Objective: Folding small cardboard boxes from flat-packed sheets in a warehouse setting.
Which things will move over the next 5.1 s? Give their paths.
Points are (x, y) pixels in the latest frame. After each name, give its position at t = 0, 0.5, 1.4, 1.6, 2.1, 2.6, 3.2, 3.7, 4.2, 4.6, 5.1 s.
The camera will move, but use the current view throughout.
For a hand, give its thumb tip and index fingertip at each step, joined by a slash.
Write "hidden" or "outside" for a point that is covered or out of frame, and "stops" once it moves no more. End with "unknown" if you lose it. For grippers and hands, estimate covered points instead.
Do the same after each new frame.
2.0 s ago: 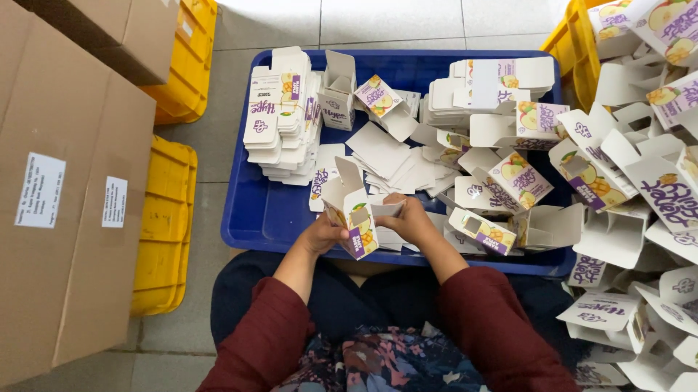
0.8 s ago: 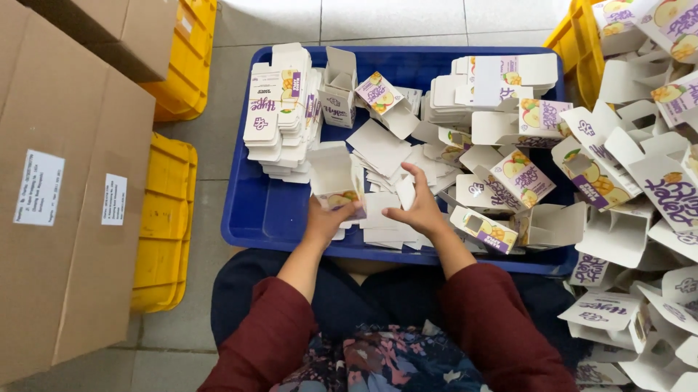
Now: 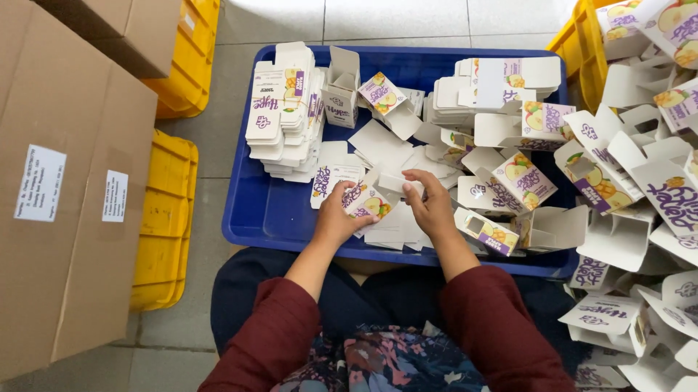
small fruit-print carton: (366, 200) (370, 214) (369, 220) (367, 222) (365, 225) (364, 229) (355, 185) (380, 194) (360, 184) (353, 121) (354, 102)
white cardboard insert: (397, 185) (402, 198) (394, 200) (395, 204) (396, 208) hidden hidden hidden hidden hidden hidden
left hand: (377, 222)/(354, 186) (381, 235)/(365, 196) (379, 224)/(367, 199) (374, 209)/(369, 200) (374, 215)/(365, 195) (376, 218)/(365, 197) (348, 183)/(335, 172) (376, 220)/(363, 188) (353, 202)/(346, 175) (338, 142)/(334, 118) (337, 123)/(331, 111)
right hand: (407, 184)/(403, 174) (400, 208)/(402, 194) (412, 207)/(394, 204) (400, 218)/(384, 214) (392, 224)/(381, 216) (390, 237)/(381, 239) (400, 200)/(410, 179) (389, 215)/(391, 187) (400, 213)/(403, 176) (400, 213)/(399, 197) (399, 214)/(398, 202)

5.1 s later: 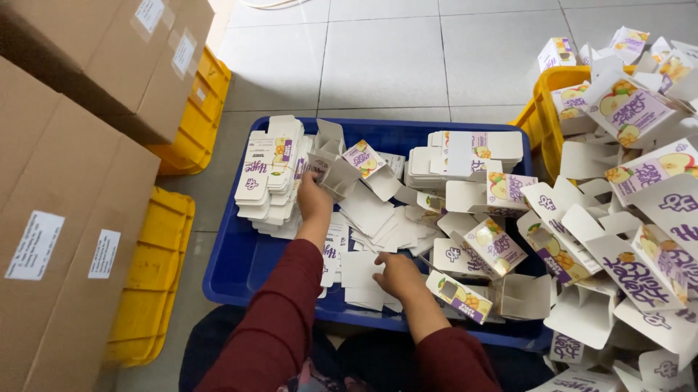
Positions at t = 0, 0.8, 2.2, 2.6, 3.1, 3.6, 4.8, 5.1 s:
small fruit-print carton: (333, 248) (333, 250) (357, 275) (346, 268) (347, 270) (338, 272) (332, 268) (328, 255)
left hand: (322, 187)/(317, 176) (325, 204)/(319, 207) (348, 261)/(340, 226) (351, 260)/(350, 243) (362, 271)/(361, 254) (356, 265)/(345, 230) (350, 256)/(350, 247) (319, 236)/(321, 226)
right hand: (377, 277)/(377, 265) (378, 278)/(379, 267) (366, 256)/(374, 221) (358, 265)/(359, 254) (377, 256)/(386, 228) (371, 255)/(369, 244) (365, 259)/(355, 248) (353, 284)/(369, 226)

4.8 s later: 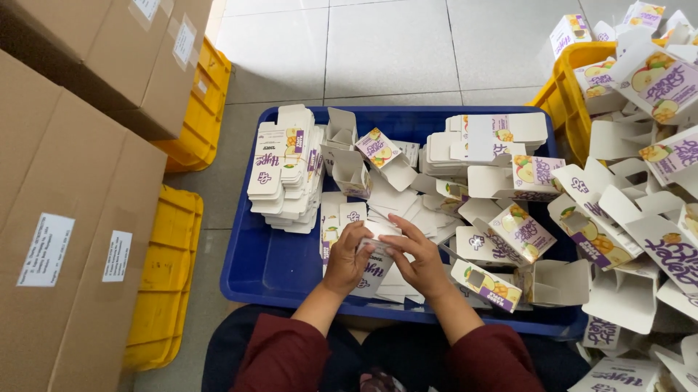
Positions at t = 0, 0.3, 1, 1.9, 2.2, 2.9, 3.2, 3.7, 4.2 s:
small fruit-print carton: (374, 255) (366, 242) (366, 230) (345, 223) (357, 240) (363, 255) (361, 253) (361, 255) (360, 263)
white cardboard insert: (389, 259) (389, 259) (389, 259) (382, 264) (390, 229) (383, 233) (388, 238) (385, 232) (385, 229)
left hand: (374, 244)/(372, 235) (339, 225)/(339, 215) (381, 249)/(362, 211) (345, 223)/(339, 211) (351, 236)/(355, 227) (357, 255)/(363, 243) (350, 254)/(362, 241) (354, 259)/(361, 243) (347, 266)/(362, 244)
right hand: (388, 246)/(378, 236) (375, 272)/(388, 213) (416, 229)/(413, 220) (405, 258)/(408, 259) (410, 236)/(413, 225) (386, 263)/(395, 212) (388, 260)/(395, 223) (381, 264)/(390, 210) (387, 246)/(390, 213)

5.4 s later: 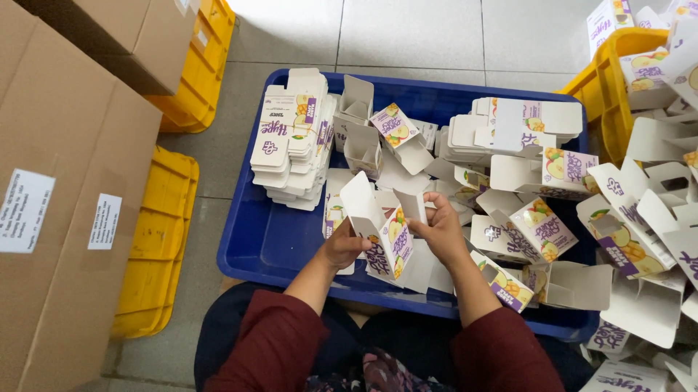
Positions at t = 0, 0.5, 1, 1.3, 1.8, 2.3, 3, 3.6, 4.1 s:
small fruit-print carton: (383, 237) (381, 240) (381, 239) (386, 237) (387, 242) (395, 246) (377, 218) (373, 208) (377, 208)
white cardboard insert: (410, 207) (410, 214) (411, 214) (411, 210) (420, 206) (412, 203) (436, 197) (412, 215) (412, 216)
left hand: (370, 249)/(377, 213) (365, 253)/(379, 216) (363, 251)/(376, 218) (371, 254)/(383, 220) (384, 266)/(394, 219) (387, 266)/(400, 233) (390, 238)/(380, 193) (369, 220)/(372, 193) (346, 205)/(325, 176)
right hand: (405, 222)/(421, 199) (401, 228)/(414, 201) (399, 224)/(416, 200) (394, 227)/(395, 197) (422, 222)/(423, 195) (414, 213)/(410, 198) (441, 197)/(433, 183) (416, 214)/(411, 202) (410, 230)/(406, 200)

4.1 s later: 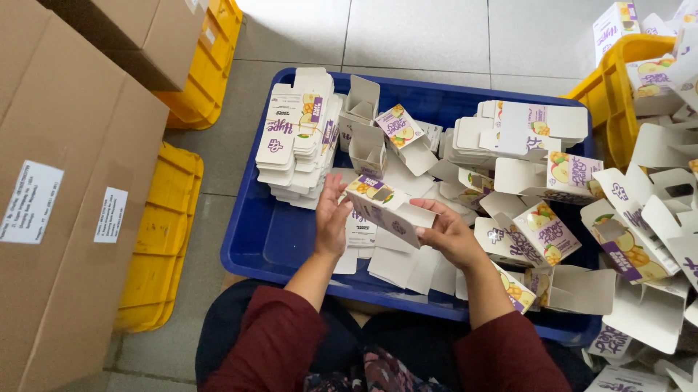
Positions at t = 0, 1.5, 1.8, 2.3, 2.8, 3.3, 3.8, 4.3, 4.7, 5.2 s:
small fruit-print carton: (382, 207) (387, 225) (387, 224) (388, 224) (393, 228) (392, 226) (352, 174) (312, 248) (280, 246) (280, 246)
left hand: (351, 203)/(330, 174) (378, 230)/(385, 202) (380, 230)/(386, 200) (383, 230)/(385, 198) (381, 232)/(388, 207) (384, 232)/(389, 212) (359, 193)/(342, 184) (293, 241)/(279, 230) (313, 218)/(298, 195) (355, 251)/(339, 207)
right hand: (415, 230)/(411, 200) (408, 245)/(414, 220) (408, 244)/(416, 225) (409, 237)/(425, 239) (404, 238)/(420, 239) (406, 241)/(426, 244) (419, 222)/(426, 216) (408, 257)/(405, 232) (408, 257)/(405, 232) (419, 261)/(419, 215)

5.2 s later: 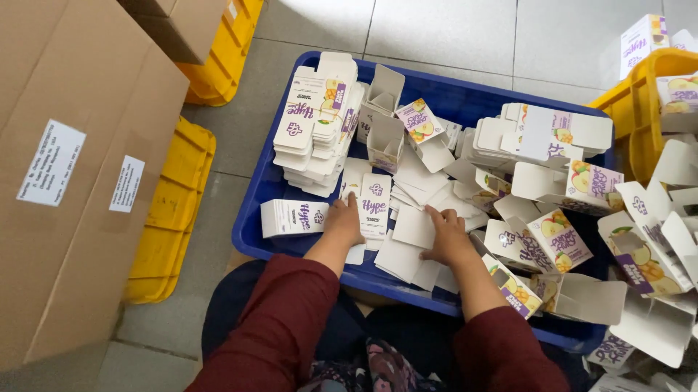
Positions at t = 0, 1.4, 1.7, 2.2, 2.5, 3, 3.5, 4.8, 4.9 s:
small fruit-print carton: (366, 206) (375, 209) (381, 212) (382, 222) (396, 227) (404, 241) (382, 259) (408, 240) (413, 239)
white cardboard insert: (414, 226) (479, 232) (475, 234) (458, 228) (465, 221) (459, 232) hidden hidden hidden
left hand: (361, 239)/(348, 195) (358, 238)/(368, 189) (378, 244)/(366, 179) (393, 251)/(359, 191) (391, 229)/(365, 200) (406, 238)/(406, 229) (388, 248)/(375, 205) (400, 219)/(398, 212) (411, 223)/(396, 209)
right hand: (424, 254)/(428, 209) (466, 264)/(460, 213) (467, 260)/(457, 218) (455, 247)/(464, 231) (463, 235)/(473, 230) (424, 263)/(440, 229) (389, 298)/(390, 242) (416, 262)/(440, 222) (417, 258)/(433, 231)

